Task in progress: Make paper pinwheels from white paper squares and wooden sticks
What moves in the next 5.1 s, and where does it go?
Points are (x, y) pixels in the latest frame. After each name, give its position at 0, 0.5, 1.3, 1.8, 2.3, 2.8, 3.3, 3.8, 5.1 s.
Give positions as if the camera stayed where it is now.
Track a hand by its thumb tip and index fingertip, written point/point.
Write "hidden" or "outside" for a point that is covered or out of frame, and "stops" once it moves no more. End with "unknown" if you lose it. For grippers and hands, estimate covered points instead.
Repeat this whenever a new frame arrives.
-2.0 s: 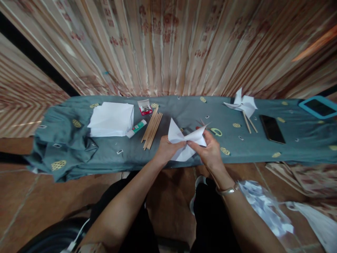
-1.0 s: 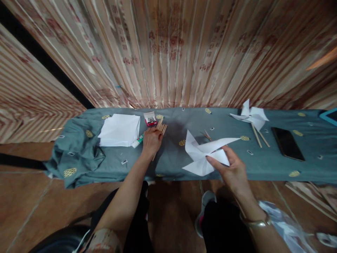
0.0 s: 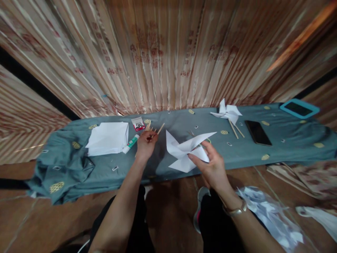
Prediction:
white paper pinwheel: (187, 152) (180, 190) (192, 193) (200, 195) (200, 195) (199, 195) (199, 185) (180, 156) (172, 162)
wooden stick: (156, 134) (174, 154) (180, 168) (180, 168) (181, 169) (180, 170) (180, 169) hidden (169, 199)
left hand: (156, 137)/(157, 136) (175, 158)/(174, 156) (179, 170)/(181, 169) (175, 171)/(180, 169) (176, 172)/(180, 170) (174, 172)/(178, 170) (175, 173)/(178, 172) (175, 164)/(173, 170) (177, 175)/(175, 176)
right hand: (189, 155)/(194, 142) (189, 186)/(192, 165) unknown

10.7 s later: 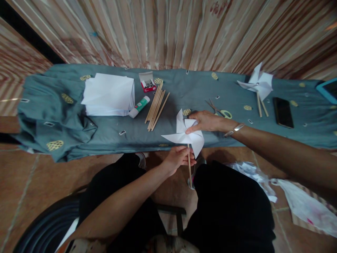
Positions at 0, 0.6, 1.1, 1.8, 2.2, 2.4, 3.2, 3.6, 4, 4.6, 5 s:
white paper pinwheel: (185, 134) (185, 133) (185, 133) (185, 133) (185, 132) (185, 132) (189, 127) (190, 112) (186, 93) (182, 79) (189, 73)
wooden stick: (190, 164) (189, 163) (192, 163) (198, 161) (201, 160) (200, 161) (196, 161) (196, 146) (190, 128) (187, 115) (188, 111)
left hand: (189, 149)/(193, 153) (192, 149)/(193, 153) (194, 148)/(195, 153) (196, 147)/(199, 153) (197, 146)/(202, 151) (195, 147)/(200, 151) (197, 145)/(198, 151) (200, 128)/(198, 136) (192, 114)/(194, 118) (188, 109)/(189, 112) (192, 117)/(191, 114)
right hand: (186, 133)/(190, 128) (186, 133)/(190, 128) (186, 133)/(190, 129) (185, 132)/(190, 129) (185, 132)/(189, 128) (186, 131)/(190, 128) (187, 123)/(191, 124) (212, 103)/(213, 96) (203, 121)/(200, 122) (183, 128)/(182, 129) (186, 124)/(184, 126)

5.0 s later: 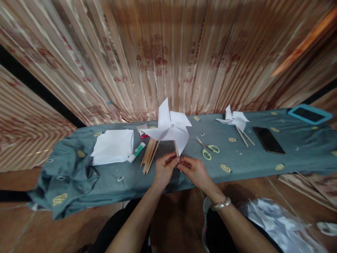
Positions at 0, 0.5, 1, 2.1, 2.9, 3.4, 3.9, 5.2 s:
white paper pinwheel: (172, 126) (169, 126) (183, 133) (179, 130) (180, 132) (188, 136) (187, 136) (179, 131)
wooden stick: (177, 153) (176, 157) (182, 161) (178, 158) (178, 163) (182, 168) (180, 168) (177, 162)
left hand: (180, 159)/(179, 155) (178, 160)/(177, 157) (182, 167)/(183, 165) (178, 164)/(179, 162) (179, 165)/(180, 162) (183, 170)/(184, 168) (181, 170)/(183, 167) (177, 166)/(179, 163)
right hand: (177, 165)/(176, 166) (184, 159)/(183, 157) (206, 141)/(210, 128) (193, 147)/(192, 151) (186, 154)/(184, 159) (207, 142)/(212, 127) (202, 142)/(205, 128) (183, 158)/(182, 153)

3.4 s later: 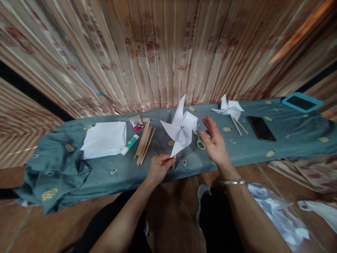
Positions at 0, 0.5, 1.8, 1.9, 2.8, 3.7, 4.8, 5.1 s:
white paper pinwheel: (182, 126) (181, 126) (172, 121) (172, 121) (176, 124) stops
wooden stick: (175, 158) (174, 159) (170, 153) (170, 153) (172, 153) stops
left hand: (176, 160)/(178, 159) (175, 161)/(177, 158) (171, 157)/(172, 153) (171, 157)/(172, 154) (172, 159)/(173, 157) stops
right hand: (200, 132)/(205, 117) (195, 132)/(198, 118) (175, 149)/(175, 143) (183, 143)/(182, 140) (191, 138)/(192, 126) (179, 148)/(177, 140) (193, 141)/(193, 128) (190, 142)/(191, 130)

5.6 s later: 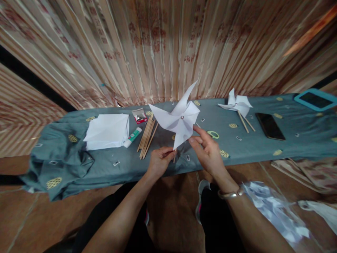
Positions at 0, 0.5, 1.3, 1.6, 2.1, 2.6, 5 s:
white paper pinwheel: (182, 117) (169, 108) (184, 98) (210, 89) (233, 98) hidden (124, 107)
wooden stick: (176, 150) (175, 141) (191, 127) (214, 112) (241, 119) hidden (128, 129)
left hand: (177, 153)/(178, 151) (180, 148)/(178, 145) (182, 144)/(178, 137) (184, 145)/(181, 139) (184, 148)/(181, 141) (186, 148)/(183, 142) (190, 175)/(188, 181)
right hand: (190, 139)/(190, 127) (182, 146)/(178, 148) (190, 140)/(190, 143) (213, 123)/(213, 129) (239, 127)/(241, 129) unknown

